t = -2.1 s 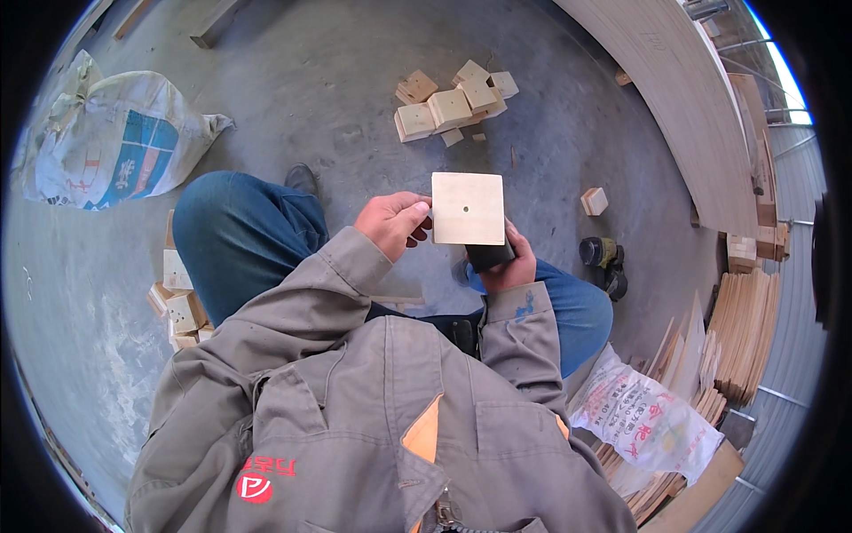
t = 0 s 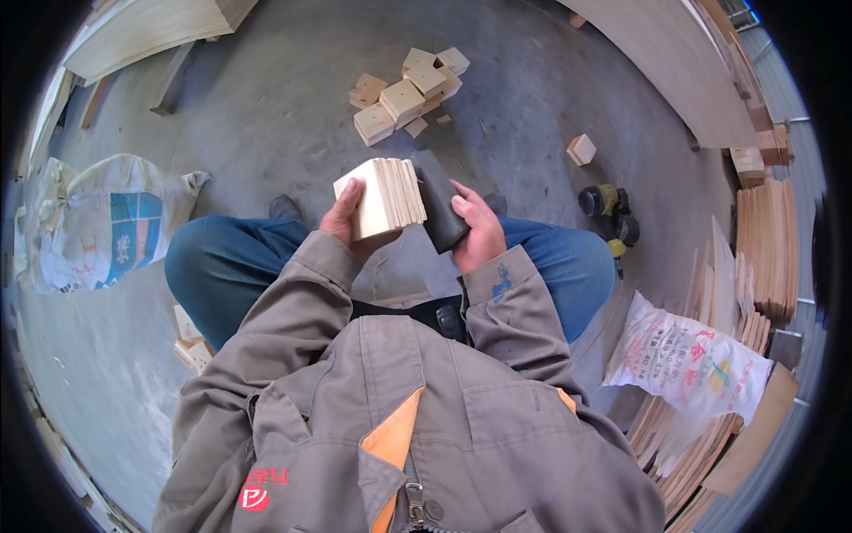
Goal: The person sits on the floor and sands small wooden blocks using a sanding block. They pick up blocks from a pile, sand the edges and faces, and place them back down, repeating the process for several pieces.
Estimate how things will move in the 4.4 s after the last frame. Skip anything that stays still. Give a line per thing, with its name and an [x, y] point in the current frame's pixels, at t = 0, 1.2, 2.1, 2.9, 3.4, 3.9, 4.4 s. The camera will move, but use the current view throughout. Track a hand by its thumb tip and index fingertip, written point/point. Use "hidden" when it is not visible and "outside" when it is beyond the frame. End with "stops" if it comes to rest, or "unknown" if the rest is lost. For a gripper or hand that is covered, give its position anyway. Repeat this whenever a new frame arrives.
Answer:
square layered plywood block with a center hole: [381, 197] [363, 189] [357, 184] [390, 215] [394, 217] [374, 198] [369, 192]
dark gray sanding block: [438, 201] [428, 209] [423, 208] [437, 192] [442, 188] [457, 188] [427, 201]
left hand: [350, 177]/[378, 178] [340, 170]/[360, 174] [333, 167]/[354, 167] [366, 190]/[381, 191] [371, 189]/[393, 195] [338, 176]/[386, 176] [347, 172]/[369, 172]
right hand: [460, 198]/[445, 180] [445, 212]/[434, 188] [442, 209]/[429, 190] [454, 194]/[441, 178] [455, 189]/[448, 171] [472, 189]/[467, 171] [428, 218]/[434, 183]

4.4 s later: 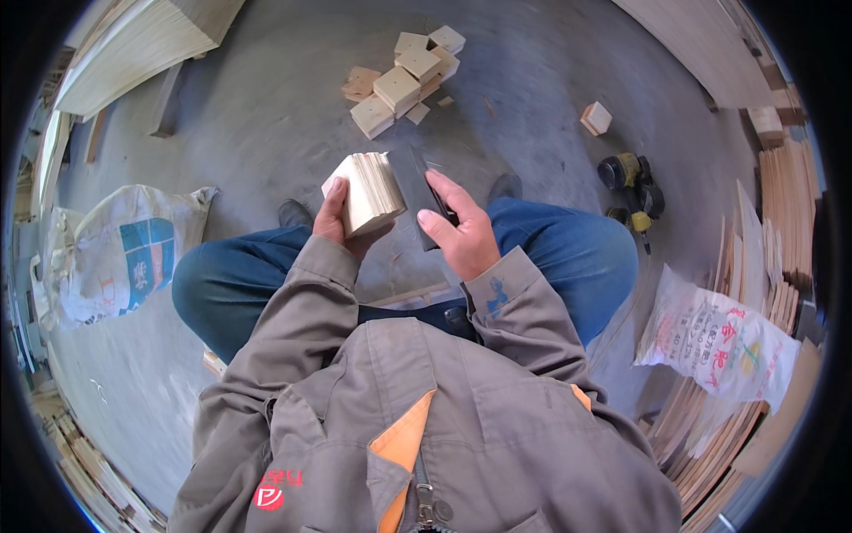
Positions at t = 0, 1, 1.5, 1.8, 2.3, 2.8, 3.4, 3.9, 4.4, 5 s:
square layered plywood block with a center hole: [365, 193] [393, 210] [387, 207] [369, 197] [367, 200] [368, 198] [365, 200] [368, 200] [386, 204] [369, 190]
dark gray sanding block: [422, 199] [435, 179] [415, 161] [393, 217] [387, 230] [384, 233] [390, 226] [401, 232] [468, 168] [417, 213]
left hand: [337, 176]/[363, 172] [366, 184]/[394, 187] [357, 181]/[389, 183] [348, 179]/[378, 181] [344, 179]/[373, 182] [347, 179]/[375, 184] [345, 180]/[373, 187] [339, 179]/[372, 183] [341, 180]/[387, 177] [325, 176]/[366, 169]
right hand: [425, 216]/[429, 177] [434, 208]/[443, 167] [415, 188]/[421, 145] [401, 242]/[396, 196] [395, 256]/[389, 209] [396, 259]/[392, 212] [400, 253]/[396, 207] [411, 260]/[409, 215] [475, 168]/[478, 144] [436, 209]/[425, 179]

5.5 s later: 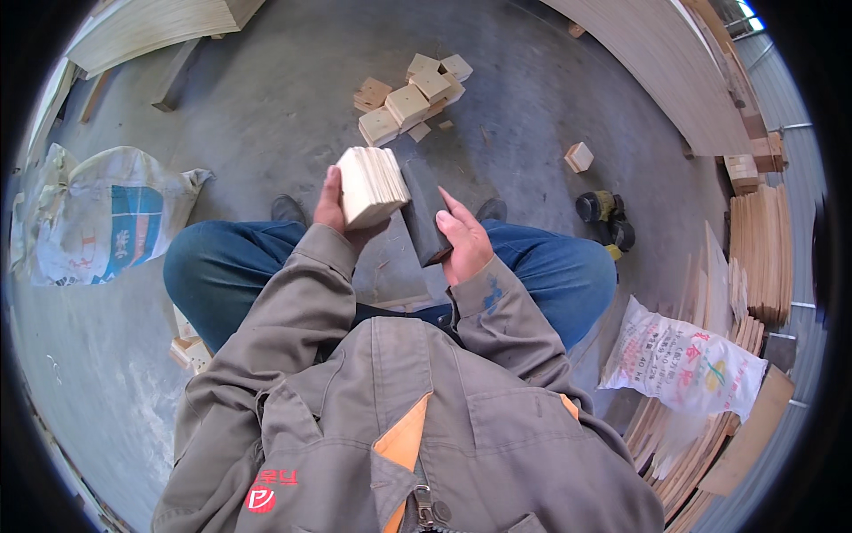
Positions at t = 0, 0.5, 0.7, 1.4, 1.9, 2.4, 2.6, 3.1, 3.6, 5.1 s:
square layered plywood block with a center hole: [371, 187] [374, 193] [379, 193] [398, 198] [389, 193] [372, 178] [385, 186] [358, 178] [377, 181] [413, 201]
dark gray sanding block: [425, 212] [428, 211] [433, 206] [451, 194] [439, 194] [449, 191] [438, 191] [417, 218] [436, 203] [450, 202]
left hand: [334, 166]/[369, 169] [342, 171]/[367, 175] [354, 178]/[369, 180] [385, 196]/[396, 189] [371, 187]/[384, 185] [349, 176]/[368, 177] [363, 180]/[380, 181] [339, 177]/[347, 181] [343, 179]/[370, 183] [410, 213]/[382, 166]
right hand: [444, 212]/[436, 187] [443, 213]/[435, 190] [452, 202]/[442, 183] [470, 192]/[462, 175] [432, 210]/[451, 182] [446, 204]/[462, 179] [438, 203]/[453, 178] [418, 232]/[427, 202] [441, 204]/[444, 186] [462, 197]/[458, 186]

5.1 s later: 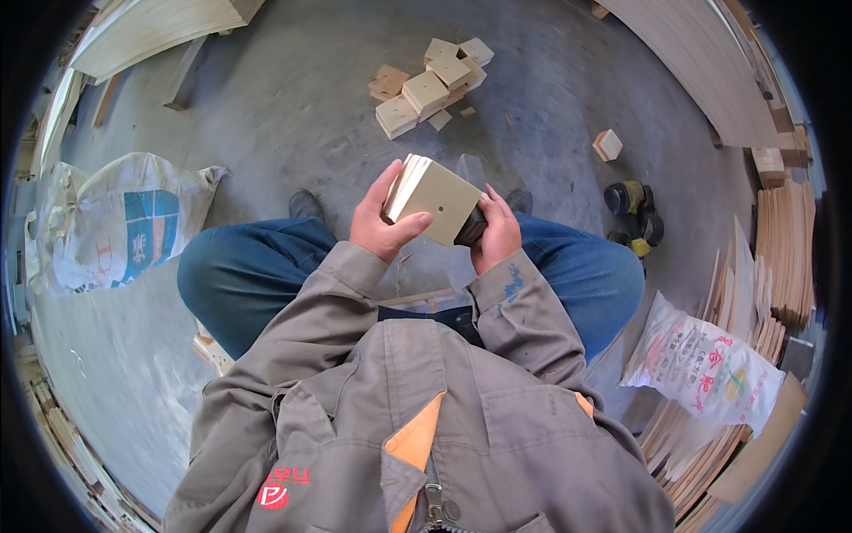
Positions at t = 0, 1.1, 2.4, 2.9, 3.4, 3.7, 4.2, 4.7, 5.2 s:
left hand: [426, 216]/[398, 164] [431, 221]/[403, 169] [393, 190]/[404, 177] [385, 181]/[403, 177] [390, 182]/[406, 177] [421, 216]/[397, 177] [422, 219]/[405, 180] [420, 223]/[398, 172] [420, 220]/[392, 166]
right hand: [484, 195]/[480, 182] [488, 193]/[471, 183] [486, 192]/[473, 187] [486, 192]/[472, 185] [485, 193]/[474, 182] [484, 192]/[473, 177] [481, 192]/[472, 177] [480, 190]/[471, 173] [467, 194]/[465, 170]

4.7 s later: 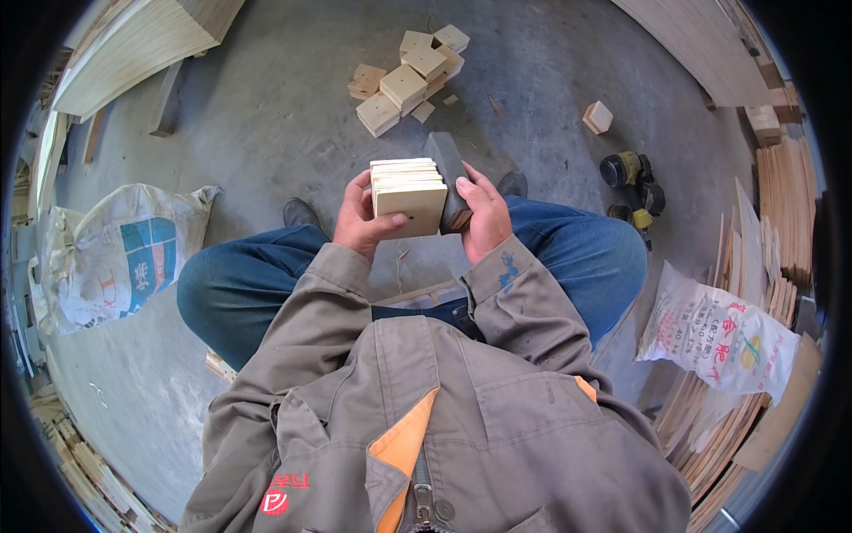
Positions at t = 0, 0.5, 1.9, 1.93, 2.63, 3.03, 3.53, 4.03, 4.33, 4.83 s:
square layered plywood block with a center hole: [407, 197] [400, 194] [357, 181] [358, 181] [358, 183] [354, 188] [372, 193] [367, 186] [346, 180] [385, 199]
dark gray sanding block: [449, 183] [441, 181] [418, 208] [418, 208] [415, 215] [404, 191] [416, 156] [409, 142] [411, 210] [441, 147]
left hand: [405, 220]/[380, 171] [404, 218]/[372, 166] [329, 175]/[354, 170] [329, 174]/[354, 170] [331, 179]/[359, 170] [323, 184]/[354, 166] [346, 185]/[375, 170] [335, 181]/[368, 165] [311, 179]/[343, 159] [345, 188]/[380, 172]
right hand: [464, 180]/[454, 163] [450, 186]/[446, 161] [421, 241]/[425, 195] [422, 242]/[425, 196] [419, 245]/[423, 199] [403, 222]/[411, 176] [417, 184]/[429, 141] [405, 174]/[413, 130] [416, 255]/[416, 213] [443, 158]/[457, 126]

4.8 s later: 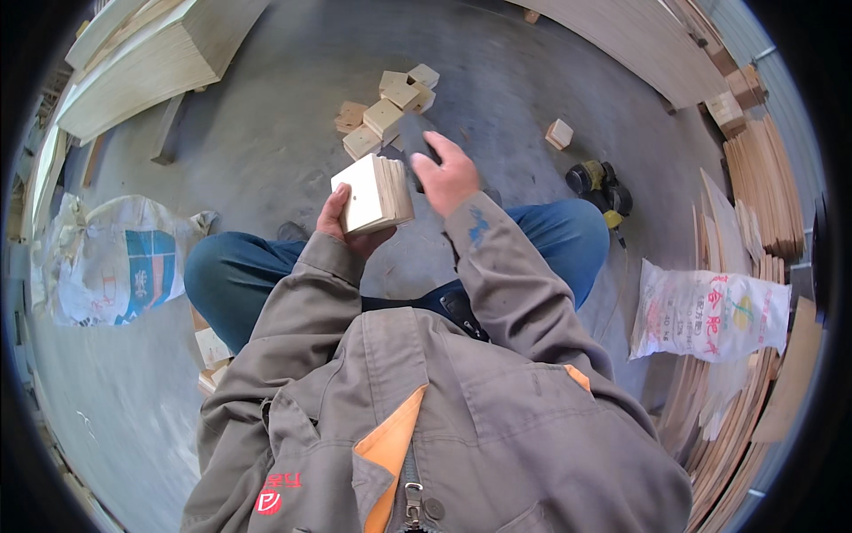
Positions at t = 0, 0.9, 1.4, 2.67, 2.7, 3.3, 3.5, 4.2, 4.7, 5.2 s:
square layered plywood block with a center hole: [373, 195] [354, 180] [379, 176] [380, 189] [380, 189] [356, 180] [377, 188] [371, 188] [370, 188] [357, 181]
dark gray sanding block: [417, 149] [432, 193] [429, 183] [421, 182] [421, 182] [402, 198] [414, 171] [411, 166] [413, 165] [399, 179]
left hand: [340, 182]/[368, 175] [344, 182]/[340, 179] [368, 198]/[350, 173] [352, 188]/[374, 186] [359, 189]/[375, 186] [348, 185]/[352, 184] [368, 195]/[373, 189] [360, 192]/[371, 189] [355, 195]/[370, 184] [346, 187]/[356, 181]
right hand: [419, 156]/[428, 133] [441, 187]/[440, 175] [443, 181]/[440, 165] [431, 180]/[427, 164] [431, 180]/[427, 163] [408, 204]/[405, 183] [414, 174]/[419, 154] [409, 177]/[417, 157] [410, 174]/[419, 156] [400, 189]/[409, 165]

